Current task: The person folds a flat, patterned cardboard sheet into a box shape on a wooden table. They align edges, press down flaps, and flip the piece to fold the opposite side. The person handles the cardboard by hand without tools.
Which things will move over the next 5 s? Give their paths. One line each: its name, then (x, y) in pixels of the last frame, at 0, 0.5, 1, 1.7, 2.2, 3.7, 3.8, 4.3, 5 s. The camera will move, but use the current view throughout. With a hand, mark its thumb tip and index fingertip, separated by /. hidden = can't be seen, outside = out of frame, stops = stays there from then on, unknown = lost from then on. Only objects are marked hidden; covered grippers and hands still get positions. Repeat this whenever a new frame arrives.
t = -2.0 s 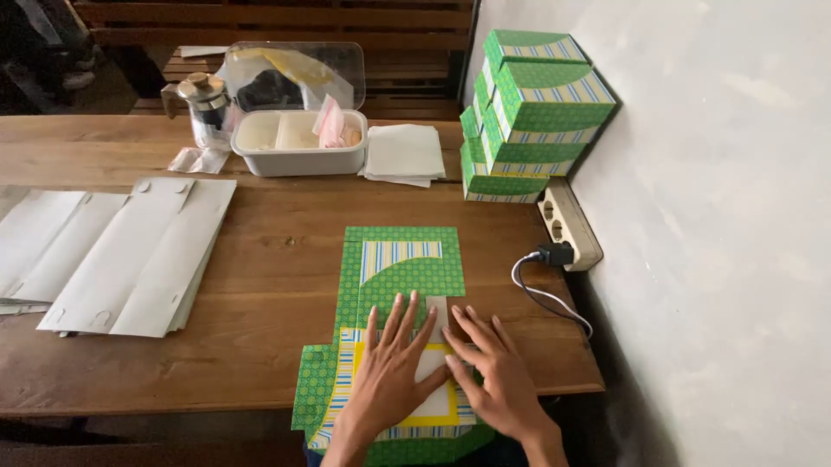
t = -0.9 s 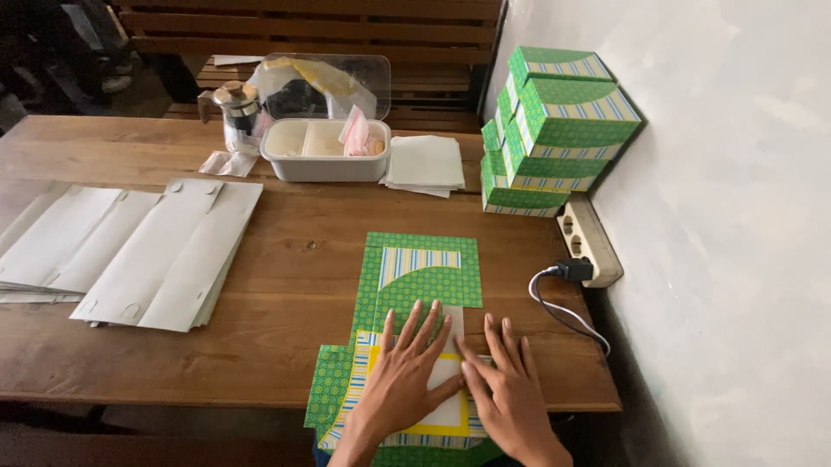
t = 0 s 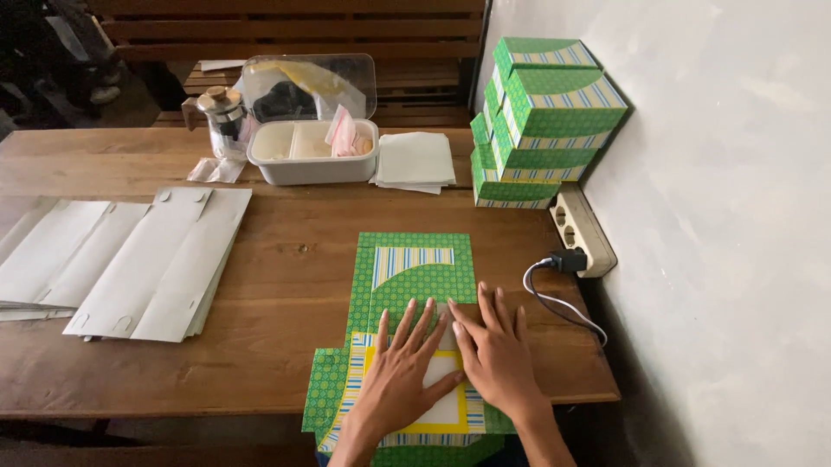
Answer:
left hand: (466, 373)/(447, 309) (464, 373)/(446, 312) (464, 370)/(447, 313) (358, 369)/(312, 333) (360, 367)/(344, 331) (393, 329)/(355, 307) (394, 326)/(354, 307) (402, 306)/(375, 281) (393, 252)/(370, 232)
right hand: (456, 328)/(449, 302) (454, 349)/(447, 314) (463, 364)/(453, 332) (451, 344)/(451, 308) (433, 364)/(413, 308) (426, 357)/(416, 313) stops

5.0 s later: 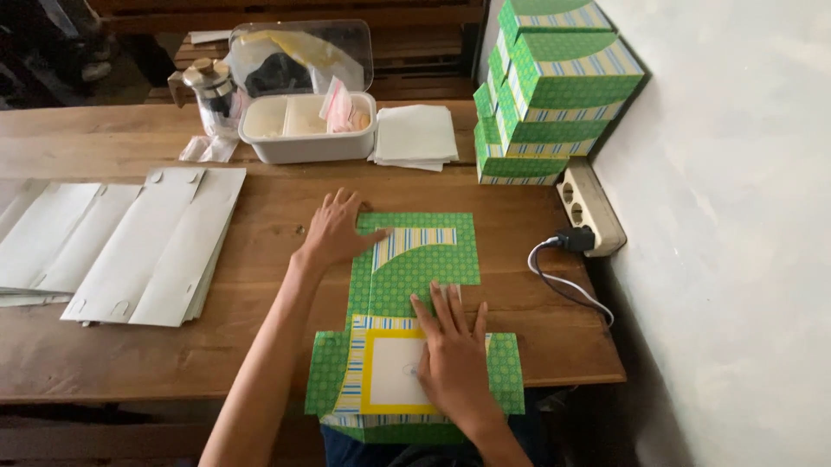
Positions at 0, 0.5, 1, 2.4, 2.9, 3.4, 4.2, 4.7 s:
left hand: (390, 232)/(367, 212) (383, 213)/(364, 207) (368, 252)/(375, 258) (395, 380)/(381, 332) unknown
right hand: (424, 338)/(414, 296) (428, 339)/(412, 296) (426, 338)/(411, 298) (399, 350)/(384, 317) stops

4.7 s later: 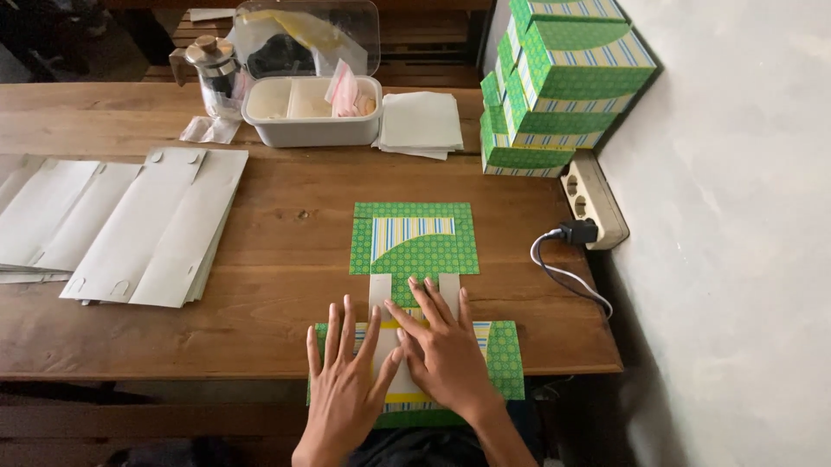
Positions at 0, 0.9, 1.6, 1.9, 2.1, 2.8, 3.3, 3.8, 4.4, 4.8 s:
left hand: (398, 357)/(378, 306) (394, 344)/(383, 300) (394, 305)/(383, 267) (394, 326)/(383, 284) (394, 351)/(380, 303) (394, 318)/(380, 276) (400, 330)/(380, 283) (398, 345)/(379, 298) (399, 325)/(379, 282) (402, 345)/(368, 301)
right hand: (399, 335)/(387, 301) (399, 332)/(389, 298) (399, 334)/(389, 302) (399, 333)/(391, 299) (402, 333)/(391, 300) (398, 334)/(390, 301) (398, 333)/(389, 297) (399, 334)/(390, 299) (400, 333)/(390, 299) (446, 311)/(452, 275)

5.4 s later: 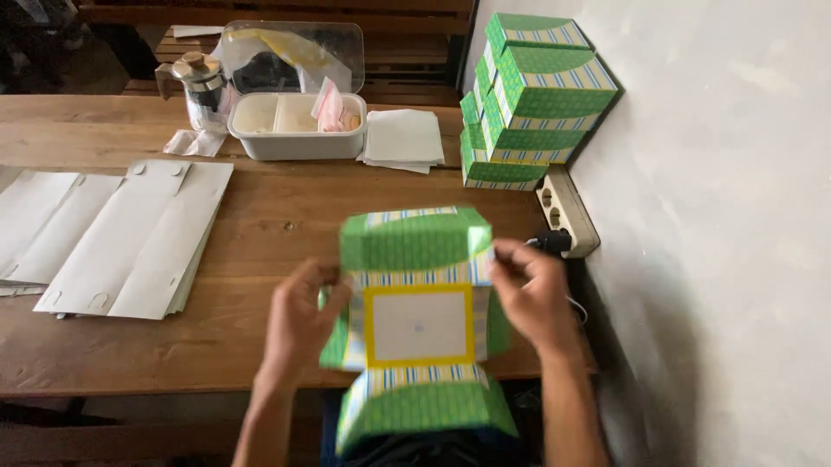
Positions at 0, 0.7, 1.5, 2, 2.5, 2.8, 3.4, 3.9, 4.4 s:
green patterned cardboard box blank: (418, 322) (403, 324) (396, 342) stops
left hand: (355, 287)/(352, 278) (336, 345)/(343, 344) (367, 346)/(345, 362) (440, 353)/(423, 293) (441, 357)/(430, 300) (442, 358)/(431, 301) (441, 359)/(421, 295) stops
right hand: (486, 264)/(479, 250) (484, 323)/(477, 327) (475, 344)/(469, 357) (481, 315)/(486, 293) (473, 309)/(482, 286) (478, 292)/(491, 266) (435, 339)/(424, 317) (434, 333)/(434, 296) (428, 303)/(433, 267)

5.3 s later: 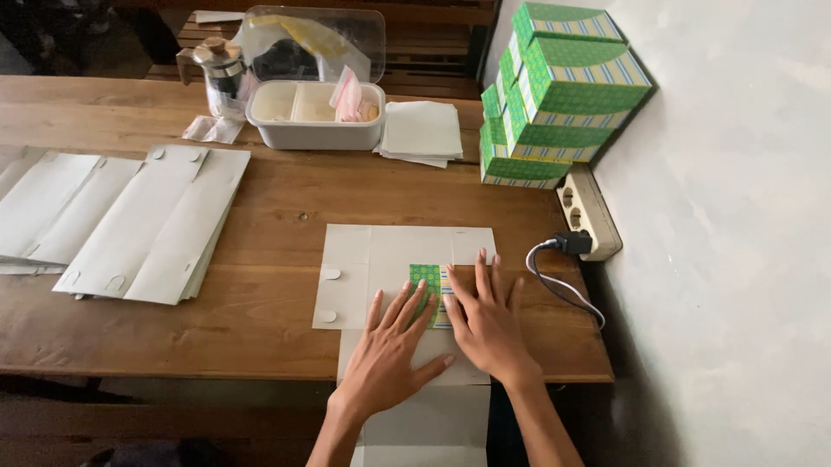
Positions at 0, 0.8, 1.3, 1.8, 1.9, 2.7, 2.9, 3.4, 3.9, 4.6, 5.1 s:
left hand: (454, 359)/(437, 296) (453, 357)/(437, 296) (454, 359)/(437, 295) (453, 358)/(436, 296) (453, 358)/(436, 297) (454, 360)/(437, 297) (456, 360)/(438, 295) (455, 360)/(438, 297) (383, 327)/(313, 283) (397, 350)/(355, 286) (394, 355)/(380, 322)
right hand: (446, 300)/(446, 267) (454, 342)/(452, 306) (450, 299)/(445, 267) (454, 346)/(449, 308) (456, 349)/(448, 312) (451, 307)/(446, 275) (448, 291)/(447, 259) (455, 322)/(447, 294) (458, 329)/(447, 310) (430, 336)/(427, 290) (408, 336)/(402, 299)

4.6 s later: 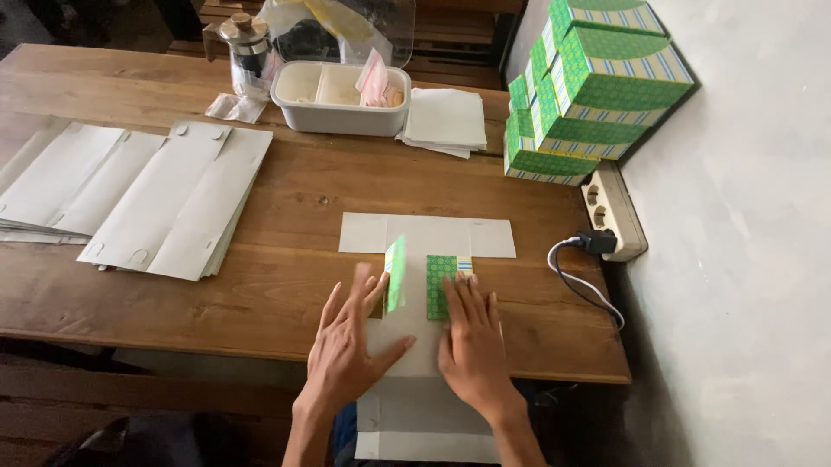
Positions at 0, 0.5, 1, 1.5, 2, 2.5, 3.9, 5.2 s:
left hand: (414, 339)/(375, 272) (410, 344)/(397, 309) (407, 310)/(396, 265) (407, 296)/(394, 254) (407, 340)/(392, 293) (405, 290)/(391, 249) (403, 298)/(390, 257) (409, 301)/(398, 263)
right hand: (446, 326)/(445, 280) (425, 325)/(420, 288) stops

